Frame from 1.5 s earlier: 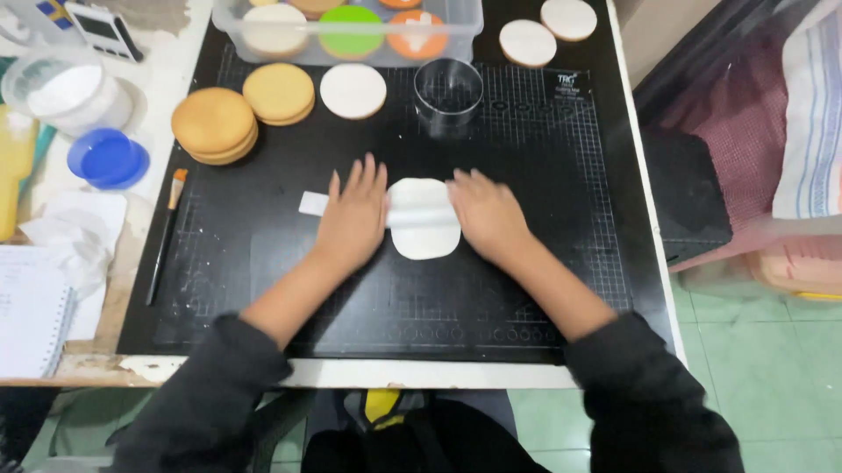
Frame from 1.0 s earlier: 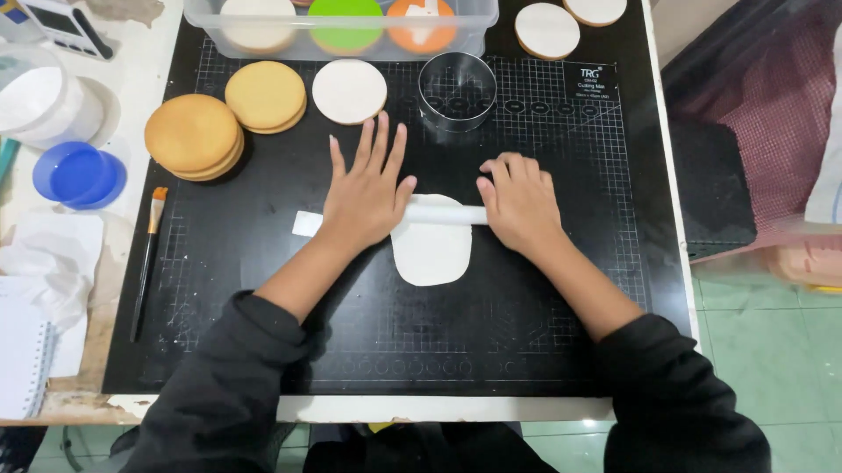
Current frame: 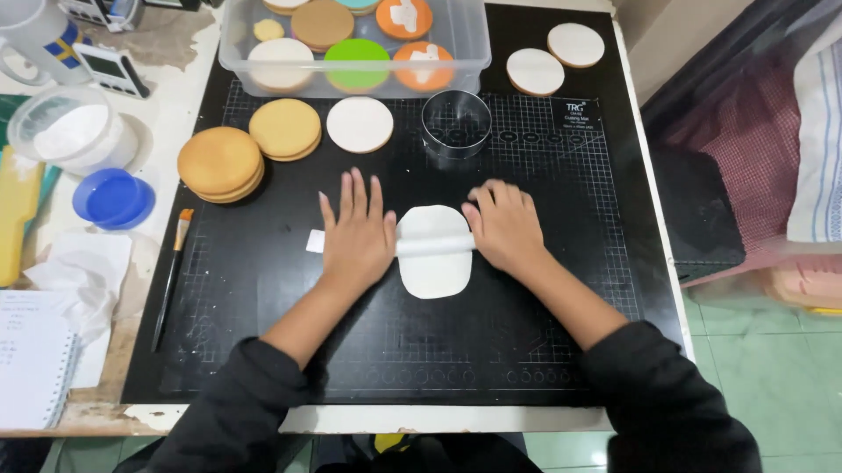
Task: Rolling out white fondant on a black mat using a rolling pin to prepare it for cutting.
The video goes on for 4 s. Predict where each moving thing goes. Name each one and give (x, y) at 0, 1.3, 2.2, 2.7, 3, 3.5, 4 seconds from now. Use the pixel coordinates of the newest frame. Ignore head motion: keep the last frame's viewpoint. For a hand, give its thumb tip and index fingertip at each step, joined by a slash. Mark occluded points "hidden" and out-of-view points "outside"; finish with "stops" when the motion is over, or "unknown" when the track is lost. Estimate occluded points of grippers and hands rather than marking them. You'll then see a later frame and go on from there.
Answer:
white rolling pin: (437, 244) (452, 203) (439, 190) (471, 174) (486, 174) (479, 193) (477, 197)
piece of white fondant: (434, 252) (434, 250) (437, 249) (432, 241) (432, 242) (453, 270) (438, 281)
left hand: (392, 214)/(375, 183) (423, 158)/(419, 117) (434, 251)/(452, 224) (422, 205)/(422, 185) (426, 196)/(423, 192) (450, 267)/(449, 259) (421, 282)/(411, 238)
right hand: (464, 208)/(475, 198) (487, 159)/(506, 118) (499, 146)/(496, 180) (528, 175)/(528, 209) (520, 199)/(536, 202) (521, 191)/(522, 175) (466, 264)/(469, 261)

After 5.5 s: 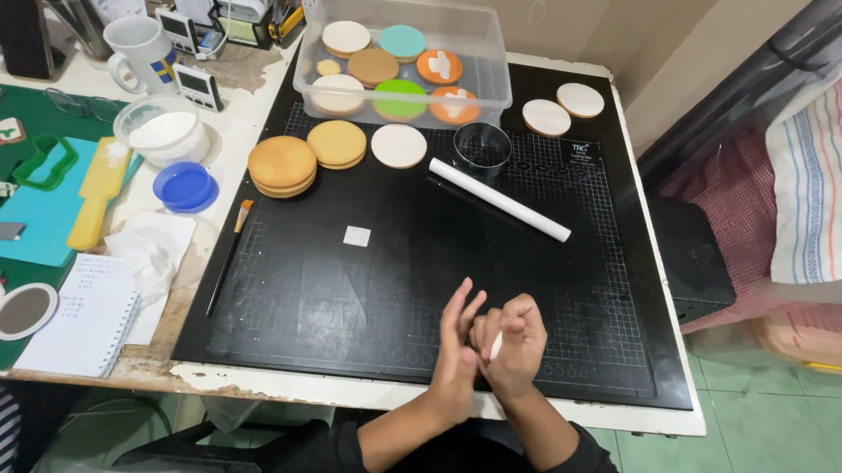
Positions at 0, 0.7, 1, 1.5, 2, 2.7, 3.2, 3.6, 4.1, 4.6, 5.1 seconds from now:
piece of white fondant: (495, 347) (487, 381) (484, 398) hidden hidden (455, 435) (459, 420) (488, 402) (500, 382) (471, 388) (459, 398)
left hand: (465, 349)/(462, 295) (469, 420)/(461, 319) (479, 365)/(500, 319) (501, 429)/(487, 335) (400, 387)/(368, 308) (412, 408)/(381, 331) (402, 397)/(413, 313) (484, 413)/(452, 360) (504, 404)/(463, 327) (450, 407)/(438, 334) (435, 401)/(413, 317)
right hand: (516, 325)/(501, 327) (448, 388)/(417, 367) (458, 394)/(445, 357) (464, 461)/(449, 400) (450, 432)/(424, 372) (466, 454)/(465, 366) (482, 340)/(468, 317) (427, 404)/(451, 347) (509, 417)/(498, 308) (485, 470)/(451, 374) (501, 418)/(473, 314)

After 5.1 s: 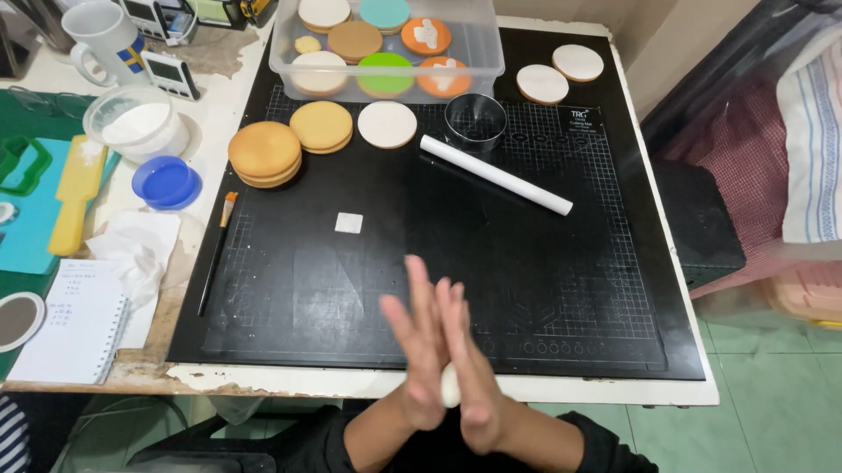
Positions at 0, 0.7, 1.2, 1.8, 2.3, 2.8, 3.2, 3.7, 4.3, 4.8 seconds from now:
white rolling pin: (496, 175) (496, 175) (496, 175) (492, 175) (542, 149) (570, 118) (563, 122) (552, 135) (523, 139) (485, 186)
piece of white fondant: (450, 385) (473, 364) (411, 336) (459, 237) hidden hidden hidden (481, 221) (460, 204) (458, 222)
left hand: (424, 390)/(396, 301) (424, 392)/(408, 309) (328, 290)/(323, 228) (473, 246)/(461, 217) (513, 201)/(497, 160) (526, 246)/(525, 209) (522, 223)/(520, 185) (510, 186)/(515, 154) (454, 214)/(455, 200) (445, 235)/(450, 215)
right hand: (495, 404)/(464, 294) (441, 403)/(425, 316) (438, 360)/(402, 284) (525, 209)/(529, 182) (587, 185)/(589, 169) (603, 169)/(608, 156) (593, 170)/(594, 157) (581, 171)/(584, 164) (553, 182)/(553, 180) (527, 217)/(523, 210)

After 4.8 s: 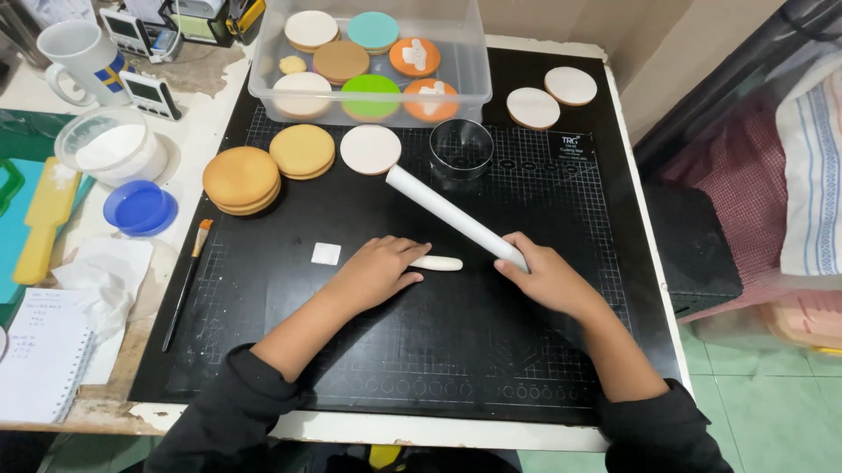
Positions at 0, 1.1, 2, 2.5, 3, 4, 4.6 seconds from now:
white rolling pin: (463, 223) (448, 248) (435, 258) (436, 257) (435, 250) (446, 269) (442, 215)
left hand: (419, 276)/(425, 254) (406, 279)/(408, 250) (402, 235)/(407, 205) (402, 231)/(407, 201) (398, 212)/(398, 180) (406, 265)/(395, 231) (408, 178)/(402, 141)
right hand: (503, 262)/(501, 251) (503, 232)/(508, 261) (478, 234)/(486, 238) (480, 235)/(488, 240) (474, 215)/(481, 220) (472, 276)/(472, 252) (467, 186)/(476, 148)

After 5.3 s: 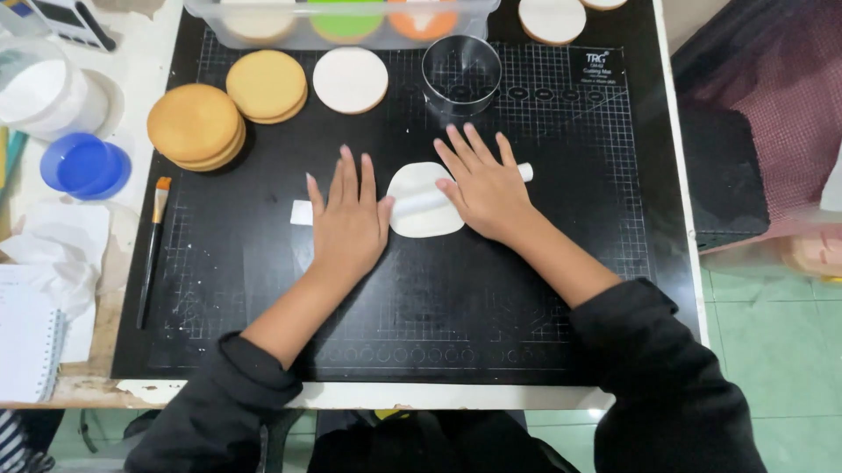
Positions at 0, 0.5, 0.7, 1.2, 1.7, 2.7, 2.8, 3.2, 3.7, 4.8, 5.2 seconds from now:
white rolling pin: (442, 196) (435, 185) (433, 219) (438, 159) (444, 175) (432, 233) (431, 240) (444, 202) (439, 189) (426, 186) (430, 190)
left hand: (390, 197)/(365, 162) (378, 189)/(371, 149) (372, 237)/(394, 214) (399, 120)/(381, 77) (381, 195)/(396, 162) (389, 202)/(380, 166) (389, 212)/(379, 176) (378, 224)/(379, 197) (392, 156)/(374, 121) (349, 206)/(362, 178) (379, 145)/(357, 113)
right hand: (439, 180)/(437, 144) (431, 174)/(424, 136) (467, 230)/(465, 207) (472, 110)/(480, 66) (494, 181)/(490, 163) (475, 238)/(478, 204) (475, 248)/(476, 215) (501, 212)/(499, 188) (470, 138)/(476, 98) (484, 191)/(470, 168) (467, 149)/(470, 118)

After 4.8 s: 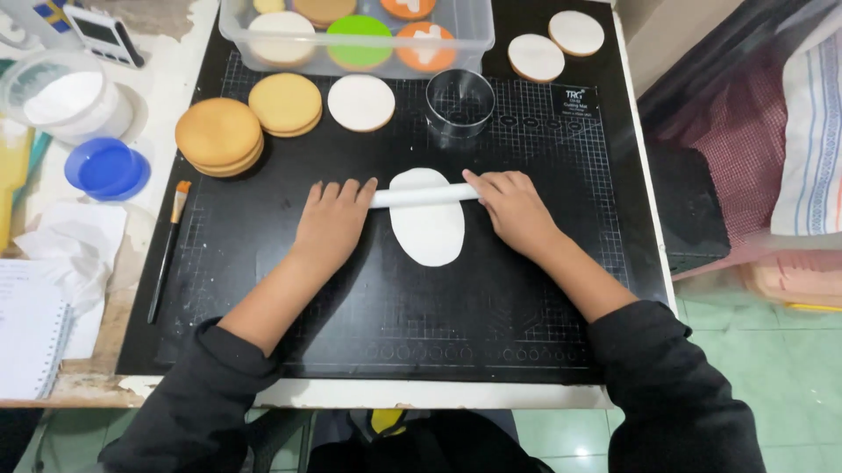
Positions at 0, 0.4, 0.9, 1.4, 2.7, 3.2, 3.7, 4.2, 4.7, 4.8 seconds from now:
white rolling pin: (428, 196) (432, 199) (438, 252) (441, 201) (472, 254) (438, 203) (430, 208) (431, 269) (449, 248) (444, 252)
left hand: (357, 212)/(370, 187) (388, 157)/(368, 129) (392, 237)/(374, 215) (379, 224)/(382, 201) (415, 291)/(420, 253) (370, 216)/(392, 188) (389, 163)/(374, 133) (387, 251)/(369, 225) (383, 261)/(405, 237) (382, 266)/(399, 238)
right hand: (480, 201)/(467, 181) (466, 164)/(468, 138) (482, 254)/(473, 235) (493, 207)/(479, 190) (513, 250)/(495, 228) (486, 211)/(475, 196) (462, 172)/(473, 137) (473, 275)/(465, 246) (502, 264)/(490, 244) (496, 258)/(481, 237)

